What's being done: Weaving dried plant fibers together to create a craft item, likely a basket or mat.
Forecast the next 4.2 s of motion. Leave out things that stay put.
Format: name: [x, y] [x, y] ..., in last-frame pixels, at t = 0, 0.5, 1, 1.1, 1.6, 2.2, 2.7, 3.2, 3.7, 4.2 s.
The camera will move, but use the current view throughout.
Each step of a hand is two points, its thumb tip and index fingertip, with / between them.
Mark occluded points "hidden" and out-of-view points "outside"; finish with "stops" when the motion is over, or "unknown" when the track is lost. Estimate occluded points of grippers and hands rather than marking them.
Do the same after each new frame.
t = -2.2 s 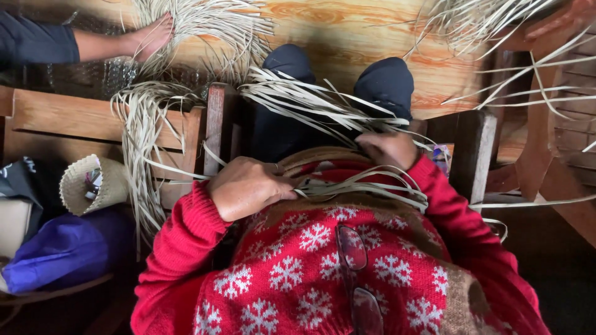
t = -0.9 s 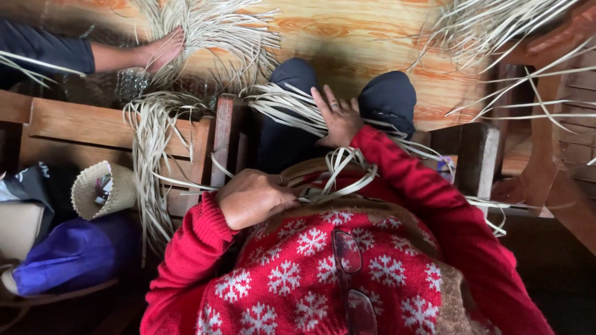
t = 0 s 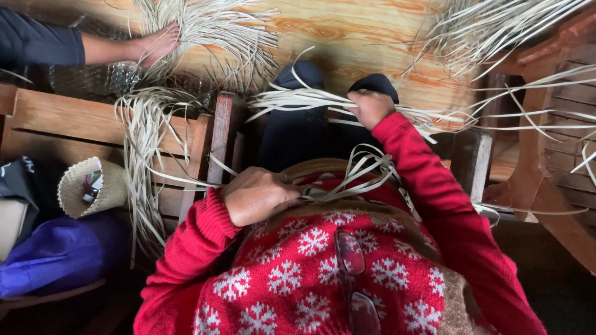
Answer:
bundle of loose dried fiber strips: [345, 104] [333, 100] [337, 70] [326, 87] [328, 95] [354, 96] stops
partly woven bunch of fiber strips: [321, 195] [322, 194] [320, 195] [321, 195] [322, 193] [307, 144] [288, 96] [318, 117] [336, 128] [316, 132]
left hand: [293, 199]/[295, 204] [292, 199]/[298, 200] [293, 199]/[295, 201] [295, 199]/[297, 202] [292, 197]/[299, 197] [286, 127]/[288, 118] [207, 46]/[165, 30] [284, 122]/[307, 72] [313, 132]/[306, 121] [315, 143]/[312, 126]
right hand: [350, 108]/[351, 103] [333, 123]/[338, 79] [336, 83]/[342, 78] [331, 97]/[335, 90] [327, 114]/[324, 80] [349, 192]/[312, 142] [387, 175]/[383, 187] [336, 132]/[344, 132] [418, 159]/[420, 139] [315, 144]/[327, 139]

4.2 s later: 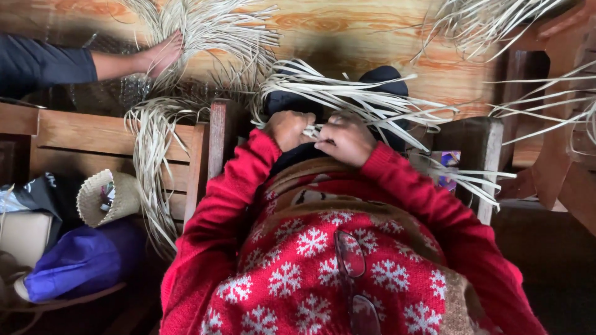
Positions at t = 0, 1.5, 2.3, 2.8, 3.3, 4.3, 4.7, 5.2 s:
partly woven bunch of fiber strips: [315, 132] [330, 146] [331, 145] [330, 146] [315, 130] [290, 116] [297, 119] [332, 143]
left hand: [316, 143]/[311, 126] [301, 141]/[319, 134] [301, 142]/[318, 133] [302, 143]/[314, 139] [313, 135]/[315, 126] [232, 79]/[223, 76] [308, 138]/[325, 121] [312, 137]/[327, 130]
right hand: [314, 145]/[326, 139] [404, 97]/[397, 81] [417, 108]/[390, 94] [386, 95]/[369, 82] [346, 107]/[326, 107] [315, 137]/[324, 151] [317, 142]/[324, 144] [431, 149]/[434, 143]

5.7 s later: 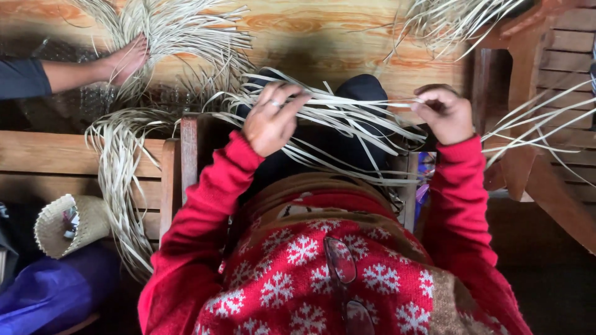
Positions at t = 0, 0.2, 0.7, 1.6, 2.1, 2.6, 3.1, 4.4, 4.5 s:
partly woven bunch of fiber strips: [303, 154] [303, 154] [303, 154] [285, 149] [273, 144] [273, 139] [246, 125] [286, 136] [284, 138]
left hand: [290, 109]/[312, 98] [378, 112]/[404, 89] [362, 98]/[374, 91] [275, 113]/[277, 120] [261, 127]/[255, 130] [256, 130]/[252, 132] [221, 132]/[219, 135] [281, 137]/[284, 134] [277, 136]/[281, 134]
right hand: [411, 108]/[416, 102] [406, 116]/[415, 109] [373, 101]/[377, 98] [403, 81]/[384, 77] [315, 105]/[312, 104] [298, 117]/[296, 116] [422, 75]/[416, 73] [285, 148]/[278, 125] [283, 147]/[276, 126]

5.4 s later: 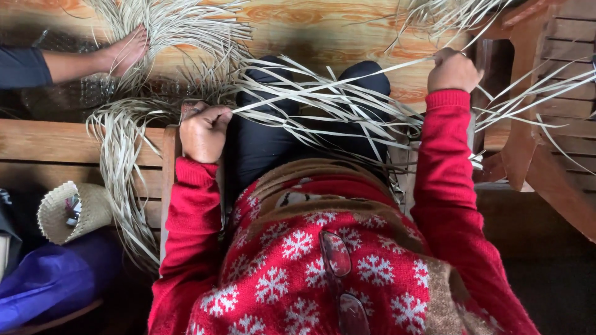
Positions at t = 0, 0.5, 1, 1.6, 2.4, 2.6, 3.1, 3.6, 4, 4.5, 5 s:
partly woven bunch of fiber strips: [251, 114] [273, 121] [283, 124] [275, 124] [282, 125] [282, 126] [275, 120] [264, 120] [277, 124] [285, 125] [279, 129]
left hand: [226, 114]/[230, 111] [257, 116]/[261, 111] [268, 116]/[271, 118] [252, 124]/[260, 129] [274, 121]/[280, 120] [276, 121]/[281, 117] [275, 119]/[278, 115] [278, 118]/[277, 120] [281, 122]/[284, 117] stops
right hand: [444, 69]/[436, 69] [291, 119]/[290, 114] [304, 108]/[305, 114] [462, 59]/[450, 47] [292, 130]/[292, 126] [290, 131]/[295, 131] [277, 141]/[273, 131] [266, 129]/[268, 131] [288, 133]/[294, 135] [290, 119]/[289, 115] [289, 138]/[289, 137]

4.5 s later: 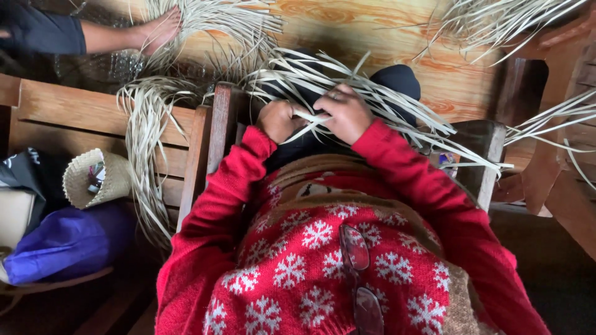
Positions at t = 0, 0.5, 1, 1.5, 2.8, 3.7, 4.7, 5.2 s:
partly woven bunch of fiber strips: [312, 121] [304, 125] [314, 121] [309, 117] [276, 92] [297, 117] stops
left hand: [306, 122]/[307, 116] [307, 118]/[307, 116] [304, 117]/[304, 116] [308, 121]/[302, 107] outside [299, 116]/[294, 112] [300, 119]/[299, 114] [299, 118]/[300, 113]
right hand: [319, 116]/[319, 111] [313, 134]/[312, 133] [476, 26]/[475, 20] [308, 121]/[314, 106] [295, 126]/[304, 133] [294, 133]/[304, 131] [302, 115]/[300, 108] [301, 117]/[297, 117]

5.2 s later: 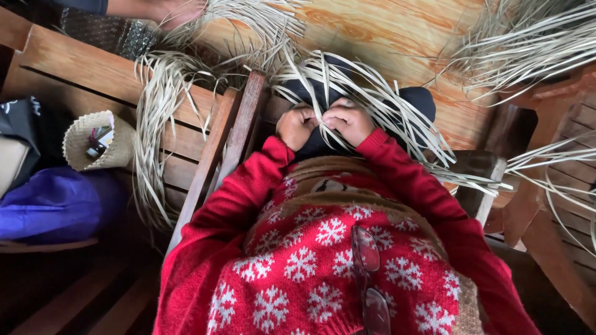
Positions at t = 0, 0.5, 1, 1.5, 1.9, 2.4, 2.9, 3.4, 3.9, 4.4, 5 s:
partly woven bunch of fiber strips: [320, 119] [317, 115] [316, 115] [324, 119] [327, 122] [330, 120] [326, 117] [333, 112] [327, 105] [319, 117] [326, 116]
left hand: [322, 120]/[324, 115] [324, 120]/[323, 119] [322, 119]/[322, 123] [321, 116]/[324, 115] [321, 117]/[323, 111] [321, 119]/[324, 112] [325, 119]/[325, 116] [328, 109]/[327, 105] [316, 105]/[315, 101] [308, 52]/[300, 32] [310, 122]/[310, 110]
right hand: [326, 120]/[323, 119] [323, 117]/[320, 108] [317, 117]/[320, 108] [323, 137]/[326, 131] [334, 120]/[337, 111] [341, 129]/[343, 130] [342, 88]/[351, 87] [350, 108]/[348, 102] [334, 106]/[331, 125] [321, 130]/[328, 138] [331, 123]/[334, 131]

